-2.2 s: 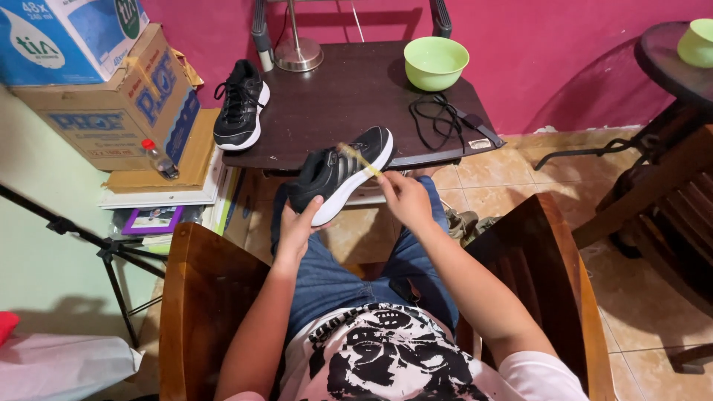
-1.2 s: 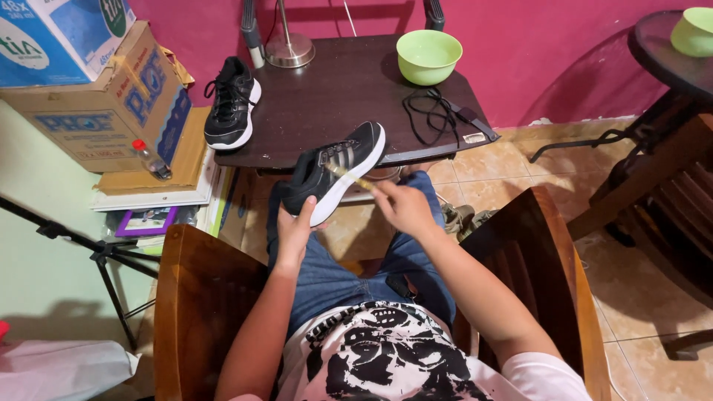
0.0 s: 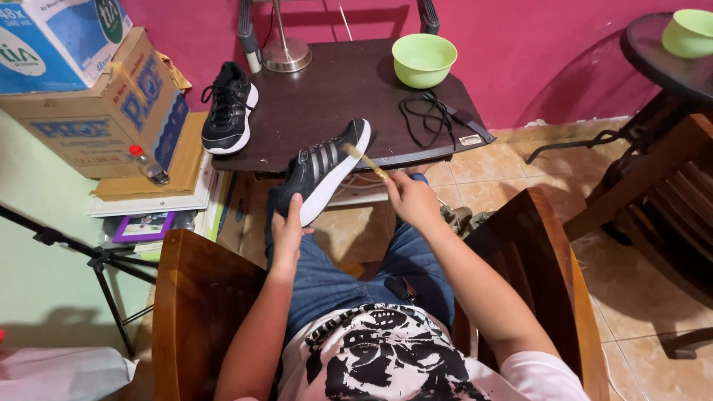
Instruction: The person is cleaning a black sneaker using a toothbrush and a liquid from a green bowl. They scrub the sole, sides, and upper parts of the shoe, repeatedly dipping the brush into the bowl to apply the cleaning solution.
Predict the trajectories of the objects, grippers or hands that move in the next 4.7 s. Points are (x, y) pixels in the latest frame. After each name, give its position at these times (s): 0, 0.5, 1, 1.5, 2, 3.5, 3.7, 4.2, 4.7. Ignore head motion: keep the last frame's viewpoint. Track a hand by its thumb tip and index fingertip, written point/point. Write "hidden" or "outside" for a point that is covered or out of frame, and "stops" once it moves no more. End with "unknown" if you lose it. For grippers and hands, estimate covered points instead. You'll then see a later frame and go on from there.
black sneaker with white sole, unlaced: (322, 170) (322, 170) (322, 167) (326, 167) (330, 174) (332, 162) (332, 162) (325, 150) (316, 110)
yellow toothbrush: (369, 163) (355, 173) (335, 186) (335, 182) (351, 159) (343, 174) (349, 165) (349, 164) (366, 119)
left hand: (298, 193)/(289, 198) (300, 187)/(288, 195) (300, 182)/(290, 189) (304, 188)/(290, 189) (308, 194)/(290, 193) (317, 185)/(294, 182) (322, 180)/(294, 176) (314, 159)/(286, 146) (315, 116)/(286, 91)
right hand: (384, 183)/(387, 182) (374, 190)/(376, 187) (358, 200)/(361, 197) (357, 197)/(358, 194) (366, 182)/(368, 183) (361, 195)/(361, 192) (366, 187)/(366, 185) (372, 180)/(371, 169) (391, 125)/(393, 120)

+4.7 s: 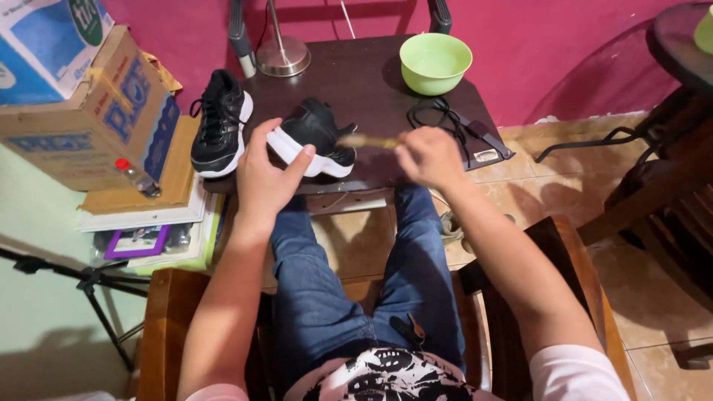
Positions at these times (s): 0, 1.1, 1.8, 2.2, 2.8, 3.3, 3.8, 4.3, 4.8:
black sneaker with white sole, unlaced: (313, 139) (313, 92) (323, 119) (313, 129) (328, 146) (342, 147) (351, 155) (354, 162) (336, 154)
yellow toothbrush: (369, 141) (448, 45) (469, 46) (402, 67) (365, 116) (371, 121) (373, 129) (378, 146) (372, 163)
left hand: (311, 148)/(278, 119) (304, 92)/(263, 39) (331, 155)/(298, 97) (318, 158)/(281, 98) (327, 179)/(308, 117) (336, 183)/(324, 119) (348, 193)/(321, 124) (346, 200)/(328, 132) (334, 192)/(309, 124)
right hand: (396, 149)/(399, 142) (470, 57)/(469, 52) (488, 64)/(490, 62) (431, 84)/(429, 71) (388, 92)/(413, 104) (395, 95)/(422, 109) (399, 94)/(425, 112) (400, 107)/(426, 121) (394, 117)/(417, 129)

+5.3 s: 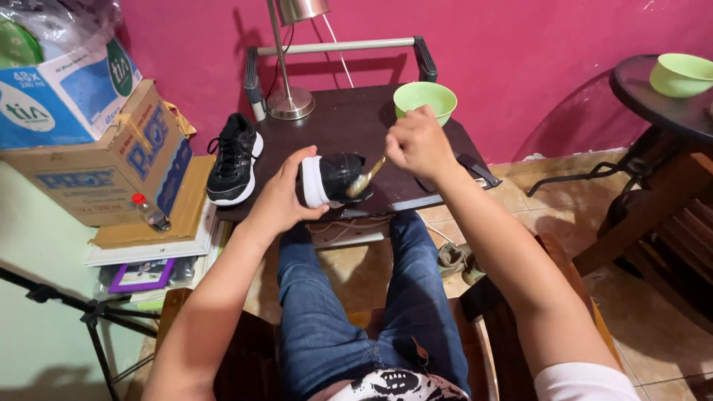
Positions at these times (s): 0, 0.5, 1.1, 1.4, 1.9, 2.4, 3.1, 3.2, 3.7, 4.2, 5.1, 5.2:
black sneaker with white sole, unlaced: (333, 179) (333, 167) (332, 165) (336, 164) (336, 166) (332, 163) (331, 162) (331, 162) (323, 167) (305, 193) (312, 201) (311, 201)
yellow toothbrush: (369, 175) (362, 156) (366, 133) (356, 145) (364, 156) (359, 148) (371, 150) (373, 155) (368, 157) (347, 173) (316, 212) (334, 194)
left hand: (329, 213)/(313, 149) (337, 191)/(301, 137) (335, 191)/(307, 125) (331, 193)/(313, 127) (331, 193)/(316, 130) (328, 189)/(312, 127) (328, 185)/(311, 123) (327, 185)/(312, 124) (323, 189)/(294, 132) (304, 212)/(252, 192) (311, 226)/(254, 213) (312, 227)/(255, 215)
right hand: (384, 137)/(399, 148) (386, 123)/(400, 139) (398, 108)/(409, 124) (386, 109)/(399, 125) (383, 116)/(396, 121) (384, 110)/(394, 120) (395, 113)/(409, 126) (393, 117)/(405, 124) (391, 128)/(402, 136) (357, 202)/(352, 183) (337, 236)/(324, 218) (348, 222)/(342, 204)

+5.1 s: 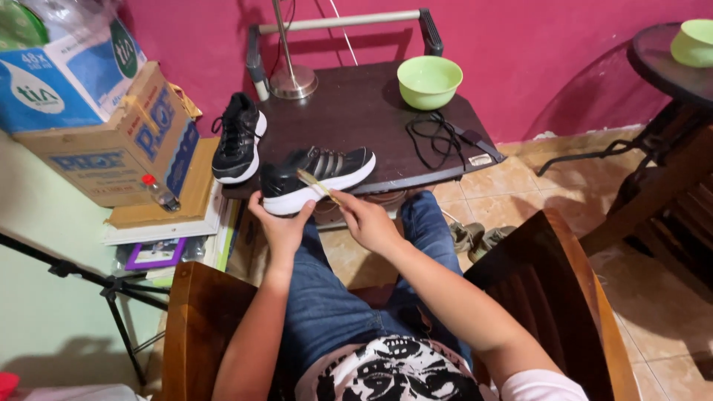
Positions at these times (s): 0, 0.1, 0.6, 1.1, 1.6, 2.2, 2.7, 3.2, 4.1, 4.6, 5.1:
black sneaker with white sole, unlaced: (316, 177) (315, 177) (313, 174) (319, 160) (360, 134) (360, 132) (363, 130) (360, 128) (356, 133) (351, 136) (338, 154)
yellow toothbrush: (321, 188) (338, 169) (332, 169) (351, 164) (312, 173) (335, 169) (332, 182) (385, 152) (454, 180) (423, 185) (423, 175)
left hand: (316, 202)/(259, 190) (317, 204)/(260, 192) (313, 198)/(257, 190) (329, 182)/(270, 161) (369, 169)/(335, 121) (362, 166)/(334, 115) (373, 166)/(338, 113) (370, 167)/(335, 114) (368, 168)/(328, 118) (363, 171)/(318, 125) (348, 181)/(296, 146)
right hand: (342, 212)/(329, 194) (353, 198)/(346, 179) (352, 199)/(342, 182) (363, 191)/(357, 175) (337, 202)/(329, 196) (341, 195)/(338, 192) (321, 207)/(340, 199) (347, 197)/(369, 190) (406, 189)/(413, 195) (388, 192)/(393, 198) (396, 192)/(398, 205)

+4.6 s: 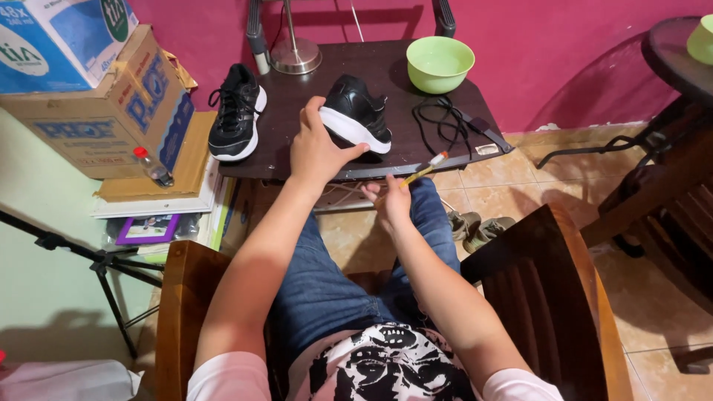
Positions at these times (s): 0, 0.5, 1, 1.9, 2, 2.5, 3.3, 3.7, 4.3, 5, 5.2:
black sneaker with white sole, unlaced: (355, 114) (341, 132) (329, 147) (328, 152) (327, 152) (328, 152) (334, 158) (336, 162) (326, 150) stops
yellow toothbrush: (424, 169) (426, 158) (346, 150) (336, 169) (350, 150) (351, 146) (338, 155) (347, 148) (353, 154) (366, 159) (349, 181)
left hand: (365, 151)/(321, 100) (350, 160)/(297, 121) (332, 170)/(279, 155) (323, 183)/(266, 147) (321, 183)/(266, 146) (328, 183)/(270, 144) (331, 194)/(276, 149) (333, 200)/(280, 154) (325, 182)/(267, 147) (330, 181)/(271, 150) (325, 180)/(268, 153)
right hand: (388, 174)/(393, 180) (398, 175)/(399, 188) (361, 169)/(361, 167) (354, 184)/(355, 181) (367, 169)/(367, 168) (367, 166)/(368, 165) (360, 173)/(361, 171) (365, 167)/(364, 167) (374, 170)/(375, 169) (379, 181)/(382, 184) (367, 197)/(368, 196)

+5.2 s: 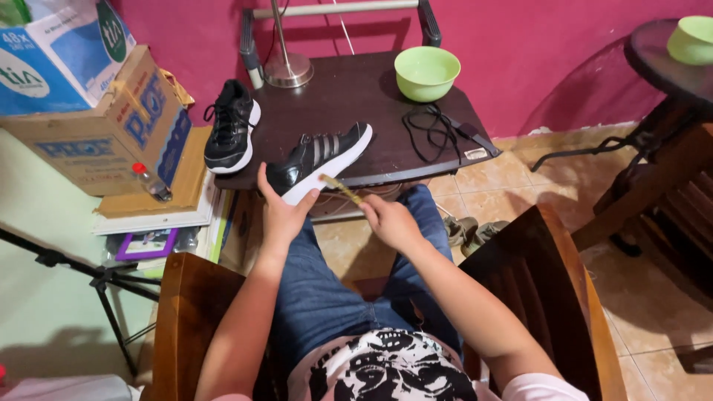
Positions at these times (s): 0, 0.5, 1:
yellow toothbrush: (343, 190) (354, 157) (350, 149)
left hand: (318, 191)/(263, 166) (319, 193)/(265, 164) (318, 195)/(267, 150)
right hand: (362, 206)/(363, 206) (370, 176)/(373, 177) (365, 167)/(368, 170)

